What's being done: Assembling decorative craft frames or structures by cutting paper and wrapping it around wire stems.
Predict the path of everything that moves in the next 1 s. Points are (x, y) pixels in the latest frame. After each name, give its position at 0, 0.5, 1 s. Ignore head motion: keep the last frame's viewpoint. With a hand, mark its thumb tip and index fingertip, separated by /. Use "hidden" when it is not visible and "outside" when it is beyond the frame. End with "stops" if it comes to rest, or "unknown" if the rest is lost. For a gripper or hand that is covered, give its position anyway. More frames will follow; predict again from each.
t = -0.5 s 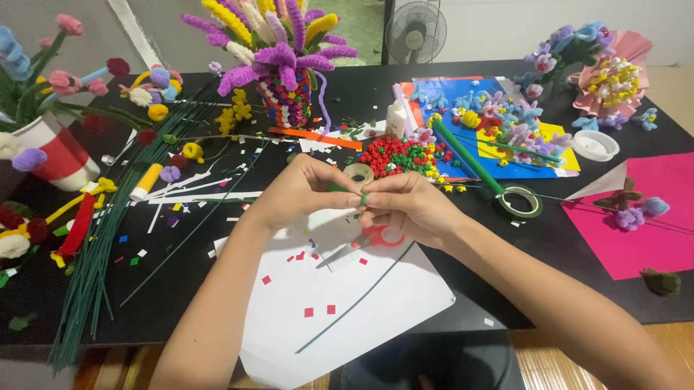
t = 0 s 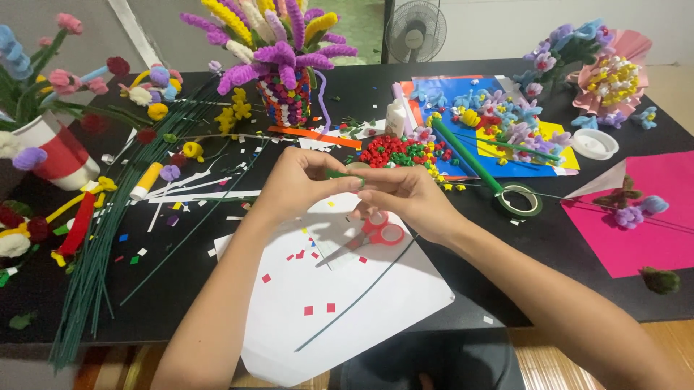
small green paper strip: (347, 177) (364, 179) (364, 182)
left hand: (358, 188)/(350, 181) (357, 181)/(363, 174) (357, 184)/(365, 177)

